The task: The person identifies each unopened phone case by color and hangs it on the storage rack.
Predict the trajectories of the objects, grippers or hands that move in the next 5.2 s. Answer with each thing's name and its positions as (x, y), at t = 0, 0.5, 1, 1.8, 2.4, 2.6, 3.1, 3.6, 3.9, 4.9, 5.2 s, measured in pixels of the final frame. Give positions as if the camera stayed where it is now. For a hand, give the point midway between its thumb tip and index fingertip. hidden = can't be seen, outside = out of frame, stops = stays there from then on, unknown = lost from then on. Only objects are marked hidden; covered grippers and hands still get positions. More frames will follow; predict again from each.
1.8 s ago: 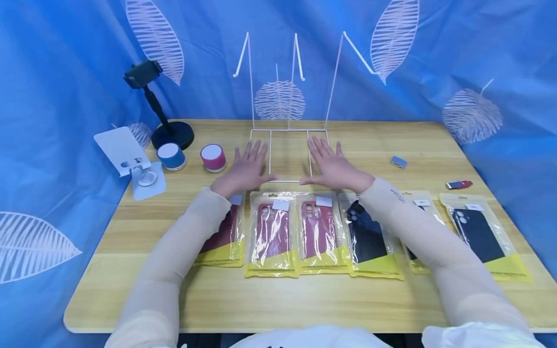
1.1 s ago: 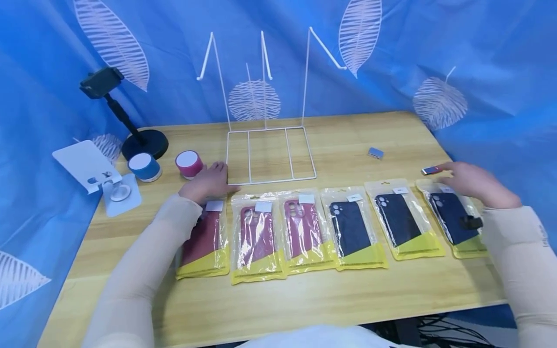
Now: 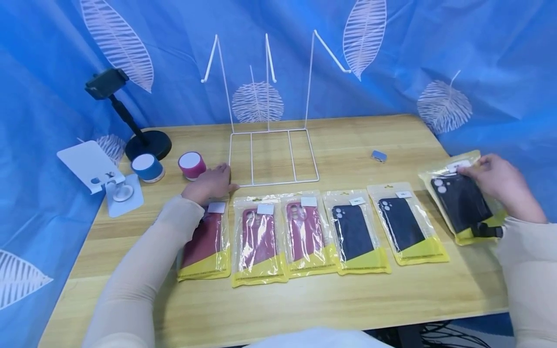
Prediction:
black phone case in yellow bag: (461, 199) (384, 144) (349, 115) (322, 82) (312, 69) stops
black phone case in yellow bag: (356, 232) (356, 232) (356, 232) (356, 232) (356, 232) (356, 232) (356, 232) (356, 232) (357, 233) (351, 168) (346, 130)
right hand: (475, 165) (398, 113) (361, 81) (337, 62) (330, 53) (329, 52) (347, 83) (350, 184) (356, 195) (374, 133) (374, 82)

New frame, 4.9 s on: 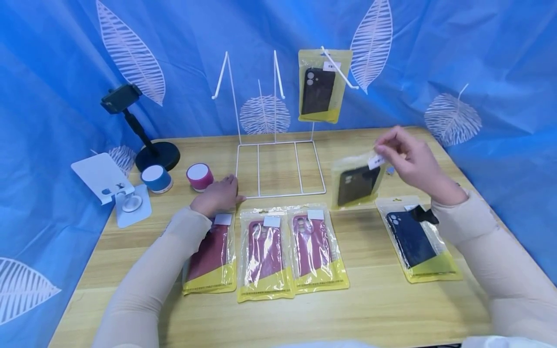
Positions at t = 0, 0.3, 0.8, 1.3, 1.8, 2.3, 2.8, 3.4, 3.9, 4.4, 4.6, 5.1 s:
black phone case in yellow bag: (357, 182) (351, 143) (342, 128) (326, 107) (318, 91) (323, 90) stops
black phone case in yellow bag: (416, 239) (416, 239) (416, 239) (416, 239) (416, 239) (416, 239) (416, 239) (417, 237) (392, 203) (363, 142) (350, 129) (337, 120)
right hand: (380, 146) (380, 96) (371, 80) (353, 67) (343, 53) (360, 61) (391, 174) (409, 201) (403, 164) (378, 95) (367, 83) (351, 75)

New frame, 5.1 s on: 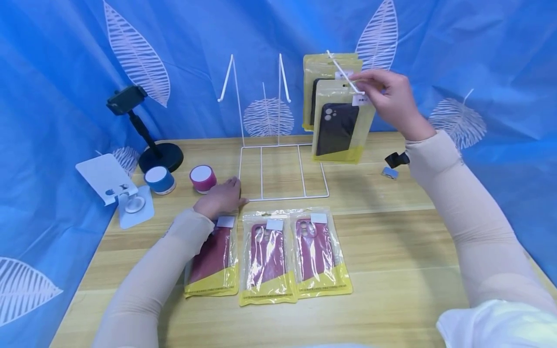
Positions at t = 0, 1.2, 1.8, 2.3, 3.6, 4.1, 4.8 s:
black phone case in yellow bag: (341, 124) (334, 103) stops
pink phone case in yellow bag: (319, 251) (319, 251) (319, 251) (319, 251) (307, 173) (300, 141) (290, 129)
right hand: (356, 79) (365, 111) (322, 185) (320, 188) stops

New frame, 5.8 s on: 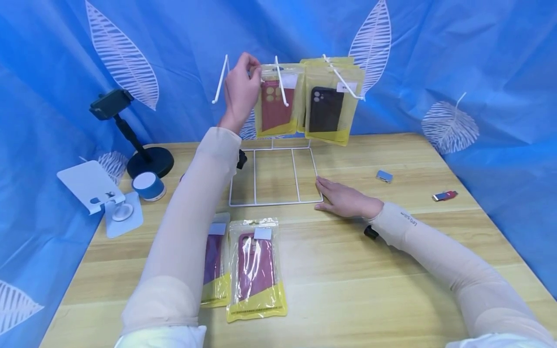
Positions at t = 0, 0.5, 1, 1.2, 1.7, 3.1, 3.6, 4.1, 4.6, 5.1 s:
pink phone case in yellow bag: (256, 268) (256, 268) (256, 268) (254, 267) (256, 258) (289, 164) (281, 148) (280, 127) (277, 112) (275, 116)
left hand: (258, 62) (253, 103) (238, 226) (236, 226) (244, 212) (268, 102) (265, 93) (262, 76) (261, 68) (251, 88)

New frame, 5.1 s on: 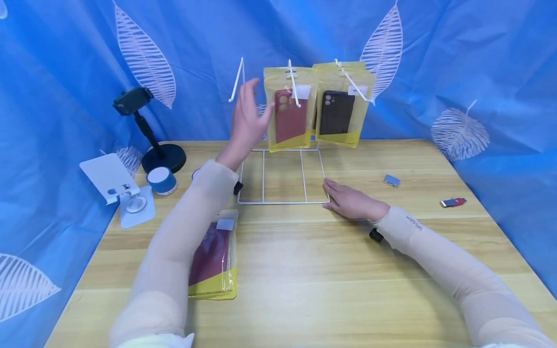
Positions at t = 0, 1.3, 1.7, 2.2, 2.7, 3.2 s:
pink phone case in yellow bag: (212, 256) (211, 257) (213, 254) (243, 234) (290, 189) hidden
left hand: (265, 89) (200, 218) (202, 214) (223, 193) (262, 140) unknown

